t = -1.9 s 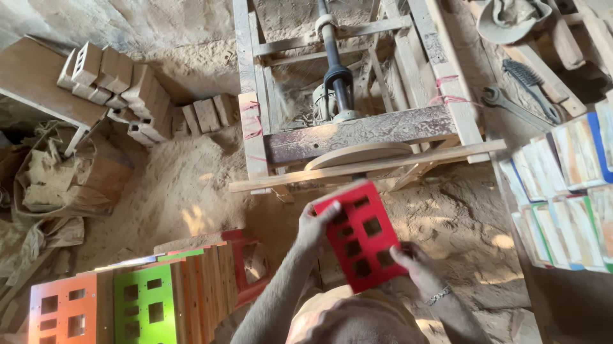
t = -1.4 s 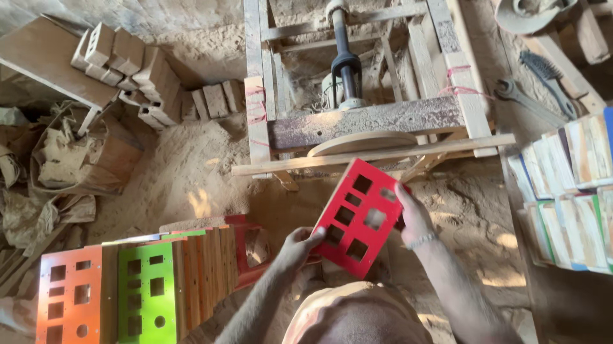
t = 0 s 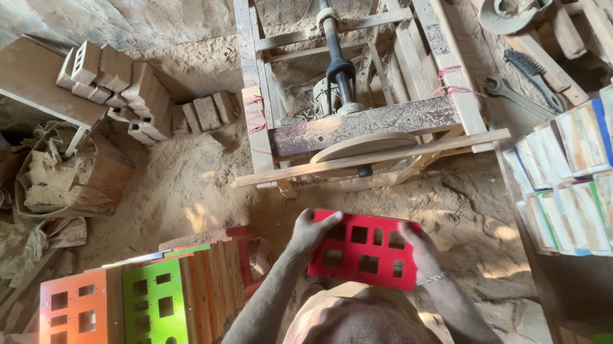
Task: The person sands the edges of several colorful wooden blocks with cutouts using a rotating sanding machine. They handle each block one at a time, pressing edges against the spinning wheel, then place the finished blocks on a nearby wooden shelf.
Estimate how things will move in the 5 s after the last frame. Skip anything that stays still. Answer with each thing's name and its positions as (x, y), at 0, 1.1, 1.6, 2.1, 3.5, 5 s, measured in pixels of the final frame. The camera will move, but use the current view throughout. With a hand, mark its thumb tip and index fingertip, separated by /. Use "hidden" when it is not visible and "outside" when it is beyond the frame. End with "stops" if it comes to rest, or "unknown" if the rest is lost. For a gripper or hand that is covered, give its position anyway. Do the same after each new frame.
red wooden block with cutouts: (364, 249) (380, 214) (293, 230) (308, 233) (397, 304) outside
left hand: (336, 214)/(329, 214) (324, 190)/(318, 204) (281, 222)/(281, 212) (287, 238)/(294, 239) (339, 296)/(332, 269) outside
right hand: (405, 226)/(395, 228) (406, 212)/(397, 214) (339, 249)/(343, 225) (365, 195)/(355, 191) (438, 296)/(436, 263) outside

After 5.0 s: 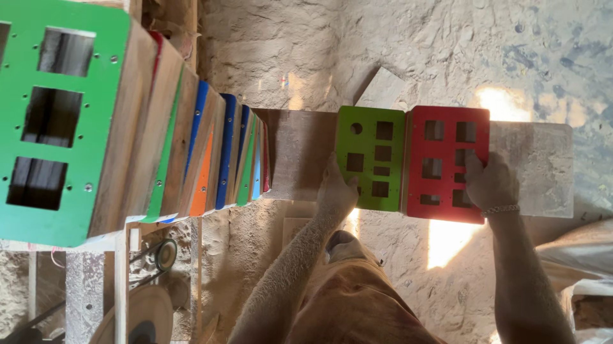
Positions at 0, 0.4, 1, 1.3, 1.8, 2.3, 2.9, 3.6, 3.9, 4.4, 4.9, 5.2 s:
red wooden block with cutouts: (446, 163) (432, 162) (321, 188) (239, 207) (36, 254) (36, 254) hidden hidden hidden hidden hidden hidden
left hand: (358, 180)/(330, 152) (350, 180)/(323, 151) outside outside outside outside outside outside outside outside outside outside
right hand: (470, 155)/(481, 163) (462, 149)/(467, 155) (221, 274)/(213, 252) outside/(143, 327) outside outside outside outside outside outside outside/(37, 314) outside

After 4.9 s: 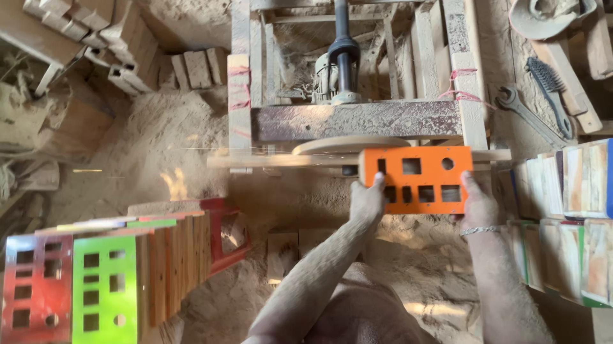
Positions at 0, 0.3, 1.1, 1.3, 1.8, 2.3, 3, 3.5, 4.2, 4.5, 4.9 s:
orange wooden block with cutouts: (418, 181) (439, 207) (331, 220) (326, 206) (332, 216) (397, 205) (441, 211) (351, 211) (316, 178) (332, 193) (383, 189)
left hand: (379, 176)/(372, 187) (387, 214)/(380, 196) (304, 208)/(310, 205) (296, 190)/(297, 195) (302, 197)/(304, 201) (376, 182)/(367, 185) (412, 203)/(380, 162) (316, 223)/(320, 206) (277, 171)/(279, 179) (295, 187)/(296, 194) (349, 179)/(343, 189)
right hand: (465, 174)/(461, 186) (468, 220)/(472, 202) (351, 204)/(347, 199) (347, 188)/(335, 188) (352, 194)/(341, 200) (424, 184)/(418, 188) (452, 197)/(465, 208) (402, 192)/(404, 174) (356, 164)/(346, 178) (377, 178)/(371, 190) (431, 176)/(420, 186)

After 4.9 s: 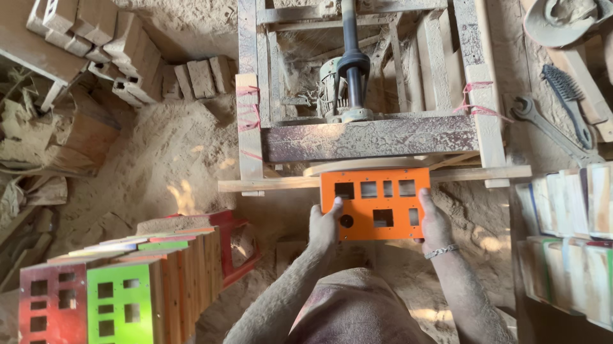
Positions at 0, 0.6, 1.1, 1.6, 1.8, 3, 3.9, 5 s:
orange wooden block with cutouts: (375, 204) (454, 170) (394, 257) (352, 214) (343, 214) (419, 204) (413, 245) (405, 253)
left hand: (339, 197)/(335, 207) (418, 166)/(401, 176) (376, 264)/(372, 237) (325, 201)/(329, 209) (314, 201)/(321, 208) (399, 186)/(394, 199) (394, 265)/(376, 230) (385, 287)/(370, 244)
right hand: (424, 189)/(413, 198) (504, 165)/(491, 179) (411, 238)/(425, 200) (372, 188)/(363, 186) (362, 186)/(355, 196) (449, 175)/(436, 200) (441, 237)/(439, 212) (467, 239)/(423, 218)

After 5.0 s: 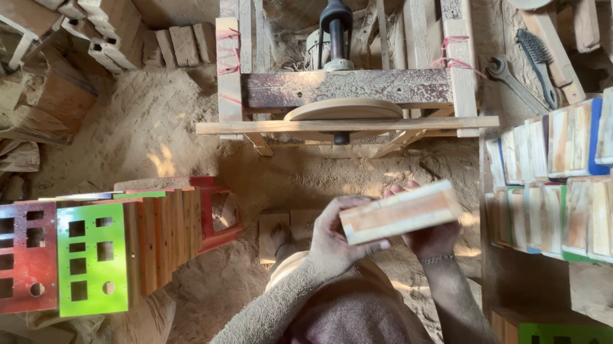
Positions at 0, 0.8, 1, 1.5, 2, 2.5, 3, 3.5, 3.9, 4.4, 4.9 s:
orange wooden block with cutouts: (399, 214) (369, 165) (367, 169) (333, 190) (308, 228) (337, 210) (351, 174) (346, 198) (324, 225) (322, 193) (332, 193)
left hand: (384, 242)/(367, 202) (316, 167)/(318, 178) (316, 170)/(317, 183) (297, 151)/(295, 162) (289, 225)/(278, 199) (282, 204)/(281, 197) (299, 182)/(306, 187) (295, 172)/(303, 179) (299, 177)/(286, 179) (286, 212)/(291, 216) (296, 209)/(300, 219)
right hand: (457, 201)/(414, 184) (404, 145)/(400, 148) (401, 147)/(403, 147) (373, 205)/(365, 201) (322, 231)/(326, 202) (382, 211)/(378, 204) (379, 148)/(403, 149) (383, 185)/(379, 184) (355, 222)/(353, 217) (360, 158)/(352, 158) (355, 147)/(360, 152)

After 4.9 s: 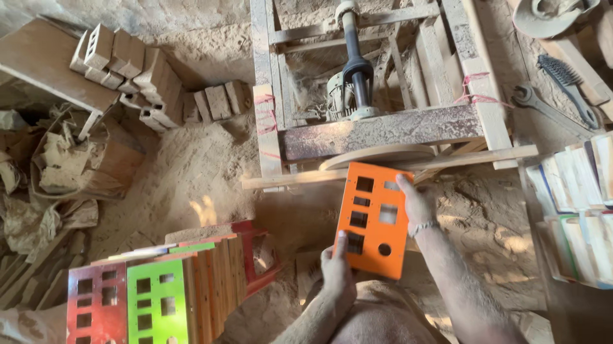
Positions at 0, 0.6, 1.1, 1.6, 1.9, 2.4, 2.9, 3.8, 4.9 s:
orange wooden block with cutouts: (374, 220) (335, 210) (406, 213) (408, 202) (390, 224) (354, 245) (345, 222) (325, 207) outside
left hand: (339, 233)/(341, 242) (302, 193)/(302, 198) (355, 206)/(357, 209) (359, 204)/(357, 216) (348, 197)/(337, 208) (328, 218)/(325, 204) (303, 231)/(308, 231) (282, 203)/(284, 212) outside
right hand: (401, 175)/(405, 180) (383, 211)/(378, 210) (449, 198)/(438, 196) (444, 176)/(440, 177) (436, 219)/(425, 219) (389, 247)/(389, 229) (379, 193)/(372, 189) (359, 179)/(359, 179) outside

